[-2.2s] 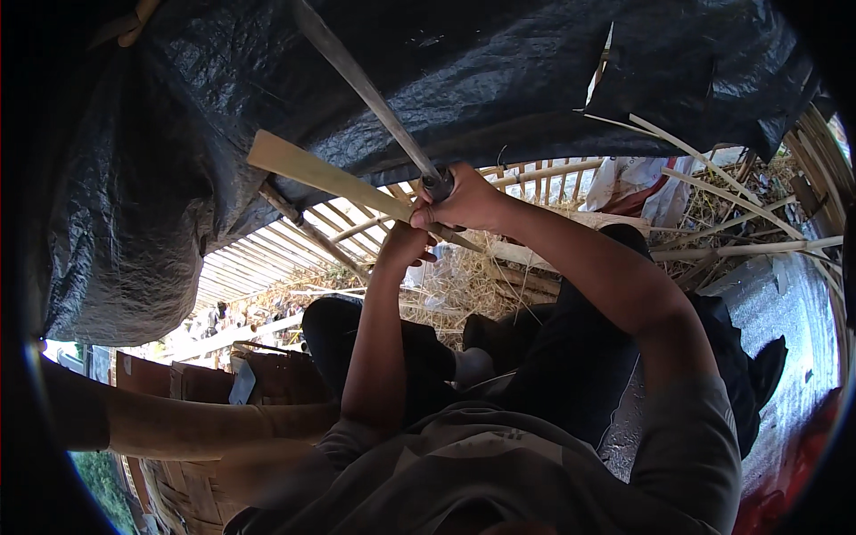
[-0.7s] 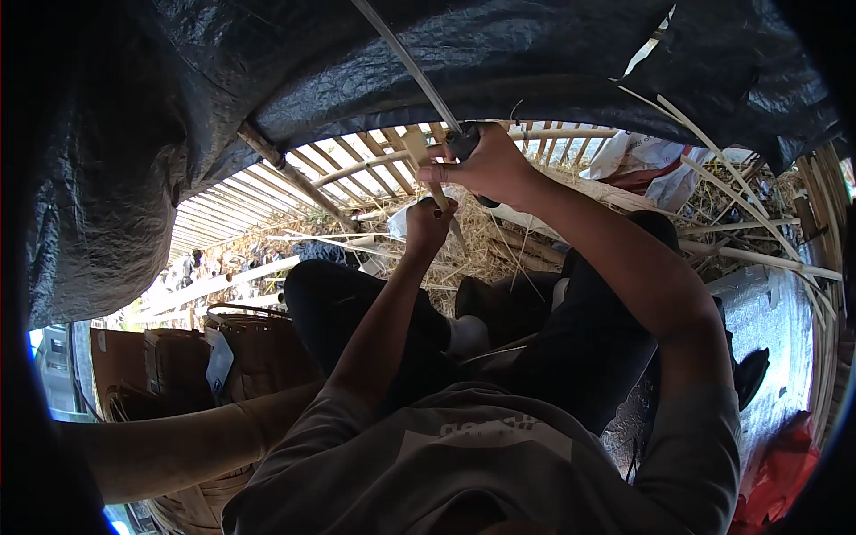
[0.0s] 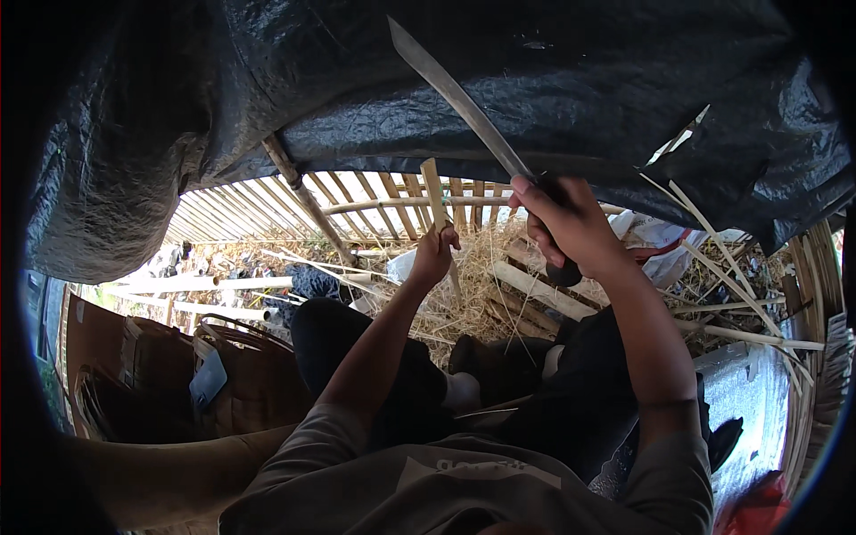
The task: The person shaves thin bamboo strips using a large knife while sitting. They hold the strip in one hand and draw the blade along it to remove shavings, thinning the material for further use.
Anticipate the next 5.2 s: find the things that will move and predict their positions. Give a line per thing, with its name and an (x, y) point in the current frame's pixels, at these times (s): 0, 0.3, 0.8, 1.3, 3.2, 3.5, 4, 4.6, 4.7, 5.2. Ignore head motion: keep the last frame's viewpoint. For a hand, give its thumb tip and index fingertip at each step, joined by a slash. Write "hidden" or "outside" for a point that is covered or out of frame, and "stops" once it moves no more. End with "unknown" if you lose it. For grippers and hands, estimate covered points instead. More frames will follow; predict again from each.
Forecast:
large machete knife: (490, 136) (474, 169) (458, 160) (455, 177) (464, 180) (455, 195) (447, 200) (484, 146) (480, 155) (475, 172)
flat bamboo strip: (443, 227) (456, 220) (454, 220) (454, 231) (447, 229) (430, 230) (424, 229) (442, 228) (445, 226) (466, 227)
left hand: (451, 226)/(453, 238) (463, 226)/(462, 235) (460, 229)/(460, 230) (463, 237)/(461, 243) (447, 187)/(443, 177) (417, 181)/(413, 171) (409, 183)/(405, 171) (443, 184)/(438, 176) (448, 185)/(443, 176) (476, 228)/(469, 245)
right hand: (513, 187)/(518, 210) (499, 201)/(511, 241) (482, 186)/(510, 230) (481, 201)/(509, 238) (484, 197)/(506, 248) (481, 228)/(506, 269) (472, 229)/(498, 268) (502, 159)/(510, 220) (498, 172)/(508, 226) (497, 190)/(513, 239)

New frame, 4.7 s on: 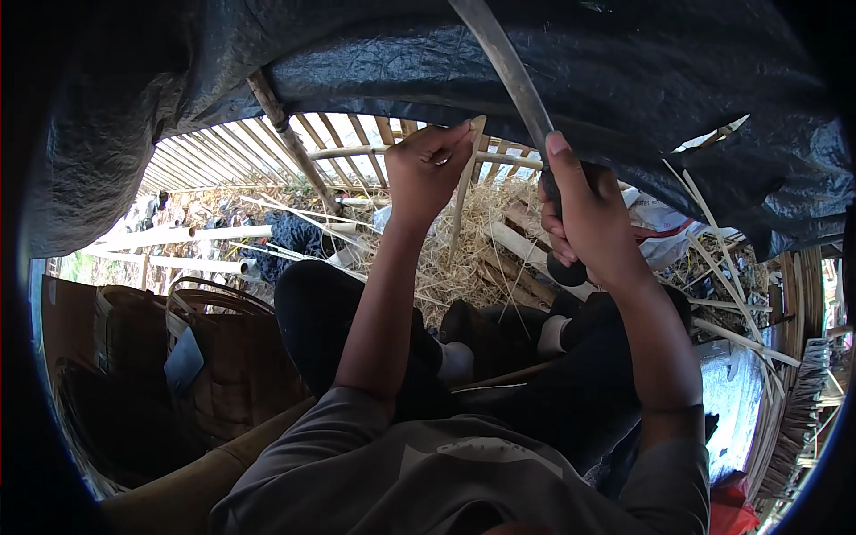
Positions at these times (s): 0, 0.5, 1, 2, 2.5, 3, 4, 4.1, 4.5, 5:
large machete knife: (532, 112) (515, 130) (496, 142) (479, 143) (473, 136) (469, 153) (478, 148) (477, 150) (486, 139) (510, 151)
flat bamboo strip: (463, 187) (471, 186) (458, 190) (462, 200) (454, 200) (456, 200) (462, 203) (461, 203) (460, 195) (479, 216)
left hand: (471, 139)/(466, 128) (483, 188)/(472, 205) (468, 191)/(462, 214) (471, 195)/(465, 214) (462, 198)/(457, 217) (464, 200)/(460, 217) (470, 205)/(467, 217) (469, 203)/(465, 217) (465, 210)/(464, 191) (574, 38)/(561, 4)
right hand: (554, 138)/(551, 202) (542, 157)/(549, 215) (526, 169)/(543, 226) (509, 180)/(532, 228) (510, 176)/(533, 223) (502, 182)/(530, 230) (514, 176)/(540, 222) (514, 176)/(544, 223) (515, 179)/(538, 198) (527, 188)/(552, 197)

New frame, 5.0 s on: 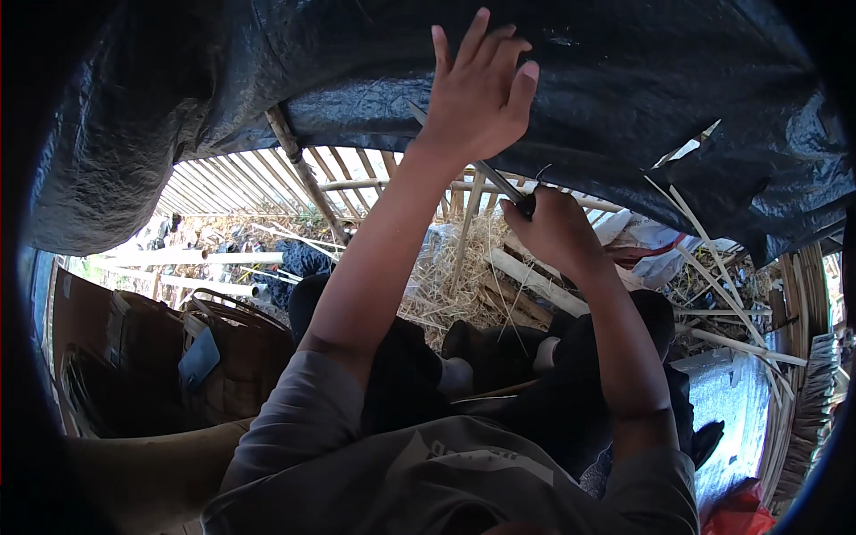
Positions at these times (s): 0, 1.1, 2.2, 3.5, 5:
large machete knife: (492, 175) (487, 200) (491, 199) (489, 197) (483, 201)
left hand: (532, 76)/(525, 47) (518, 151)/(516, 120) (529, 132)/(530, 97) (490, 132)/(491, 104) (491, 110)/(497, 100)
right hand: (507, 206)/(532, 214) (485, 219)/(509, 227) (495, 218)/(513, 226) (495, 224)/(515, 233) (491, 230)/(510, 243)

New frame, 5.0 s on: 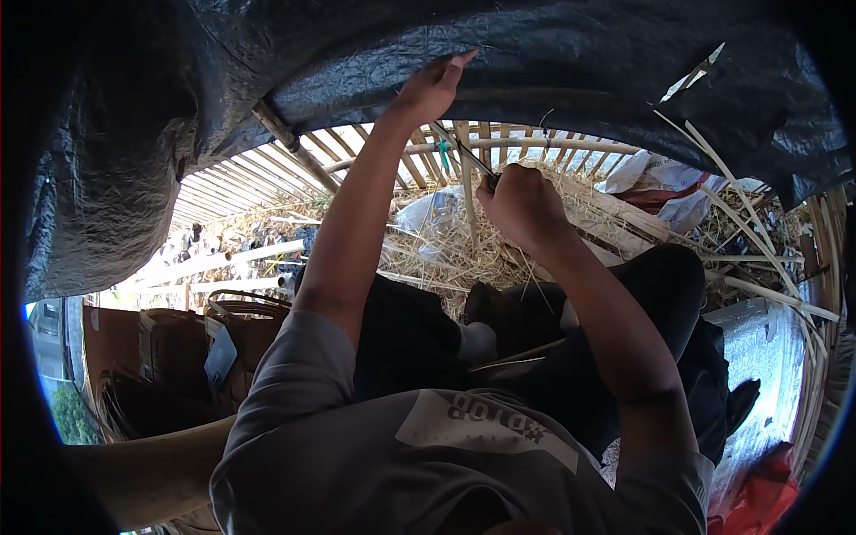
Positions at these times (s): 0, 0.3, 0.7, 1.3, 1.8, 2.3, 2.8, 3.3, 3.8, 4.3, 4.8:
large machete knife: (471, 156) (473, 161) (471, 165) (460, 173) (459, 182) (453, 185) (444, 197) (451, 187) (445, 200) (457, 197) (443, 213)
left hand: (463, 60)/(471, 50) (467, 74)/(471, 59) (472, 102)/(479, 88) (459, 68)/(463, 46) (457, 77)/(465, 57) (442, 76)/(449, 47) (444, 125)/(445, 99) (428, 83)/(422, 51) (450, 138)/(451, 113) (446, 113)/(441, 82) (443, 144)/(438, 115)
right hand: (483, 185)/(508, 197) (485, 192)/(510, 202) (477, 193)/(502, 202) (477, 209)/(502, 216) (472, 210)/(495, 217) (468, 218)/(493, 225) (458, 220)/(480, 226) (471, 222)/(492, 231) (461, 226)/(484, 233) (472, 224)/(492, 235) (458, 238)/(480, 244)

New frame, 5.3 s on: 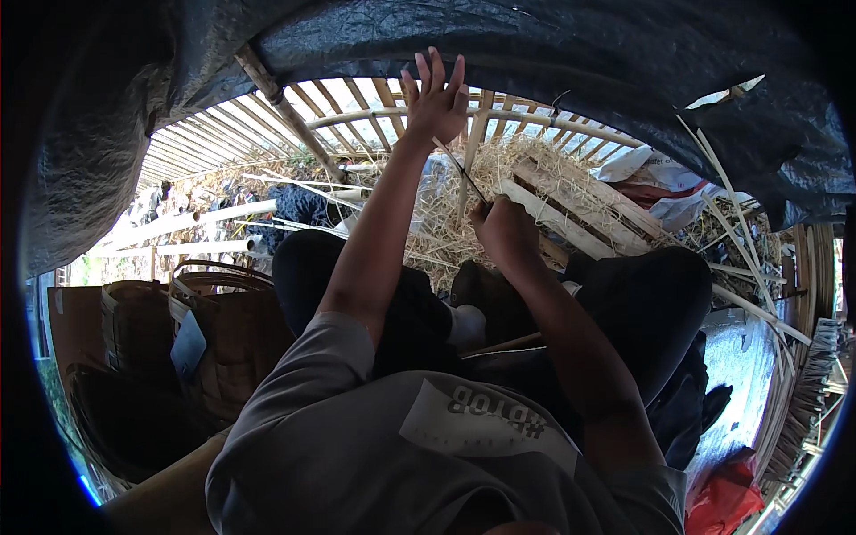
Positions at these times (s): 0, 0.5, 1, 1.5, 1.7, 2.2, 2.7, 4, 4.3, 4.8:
large machete knife: (467, 177) (459, 181) (459, 185) (456, 184) (452, 186) (457, 184) (454, 189) (449, 201) (458, 203) (449, 213)
flat bamboo strip: (467, 171) (467, 171) (467, 171) (467, 171) (467, 171) (467, 171) (467, 171) (467, 171) (467, 171) (446, 184)
left hand: (466, 90)/(461, 56) (462, 104)/(459, 73) (454, 105)/(449, 81) (454, 113)/(450, 89) (447, 111)/(441, 88) (449, 113)/(443, 90) (445, 120)/(438, 99) (442, 141)/(440, 130) (447, 145)/(444, 134) (434, 152)/(434, 143)
right hand: (477, 208)/(495, 216) (468, 211)/(486, 218) (470, 211)/(487, 218) (465, 207)/(481, 216) (463, 212)/(479, 218) (466, 207)/(483, 217) (462, 209)/(478, 219) (460, 216)/(473, 227) (467, 219)/(479, 226) (455, 224)/(467, 230)

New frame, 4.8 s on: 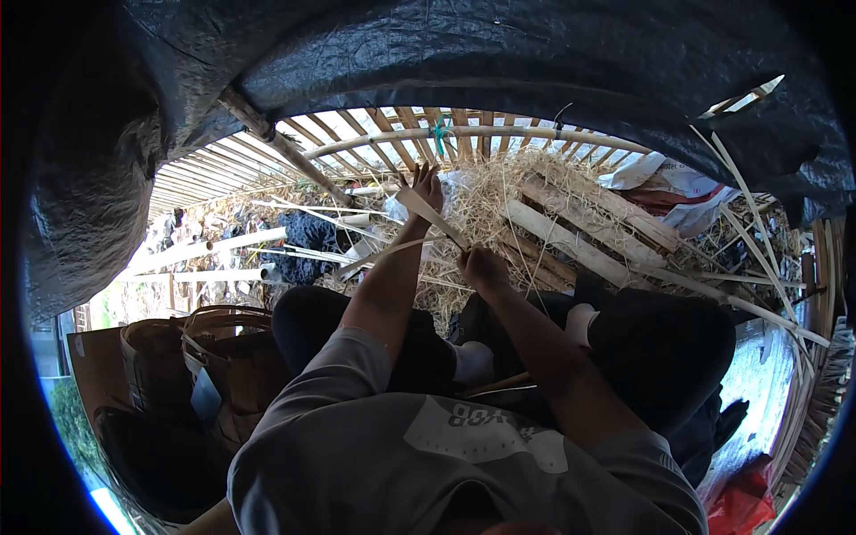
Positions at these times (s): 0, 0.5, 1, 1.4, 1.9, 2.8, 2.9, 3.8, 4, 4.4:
large machete knife: (456, 242) (450, 246) (452, 246) (457, 243) (455, 243) (452, 238) (448, 236) (476, 237) (456, 230) (467, 228)
flat bamboo strip: (444, 226) (436, 229) (446, 226) (451, 222) (448, 223) (485, 256) (479, 252) (476, 228) (483, 224) (489, 219)
left hand: (437, 179)/(437, 167) (450, 191)/(452, 195) (437, 186)/(441, 188) (439, 185)/(445, 191) (440, 185)/(445, 191) (471, 232)/(473, 237) (462, 225)/(472, 235) (476, 202)/(477, 205) (472, 210)/(477, 215) (479, 203)/(484, 210)
right hand: (462, 255)/(475, 259) (452, 254)/(466, 260) (456, 258)/(470, 261) (463, 255)/(474, 258) (462, 255)/(473, 258) (461, 249)/(469, 255) (459, 249)/(469, 258) (478, 250)/(506, 251) (459, 241)/(474, 249) (473, 246)/(486, 247)

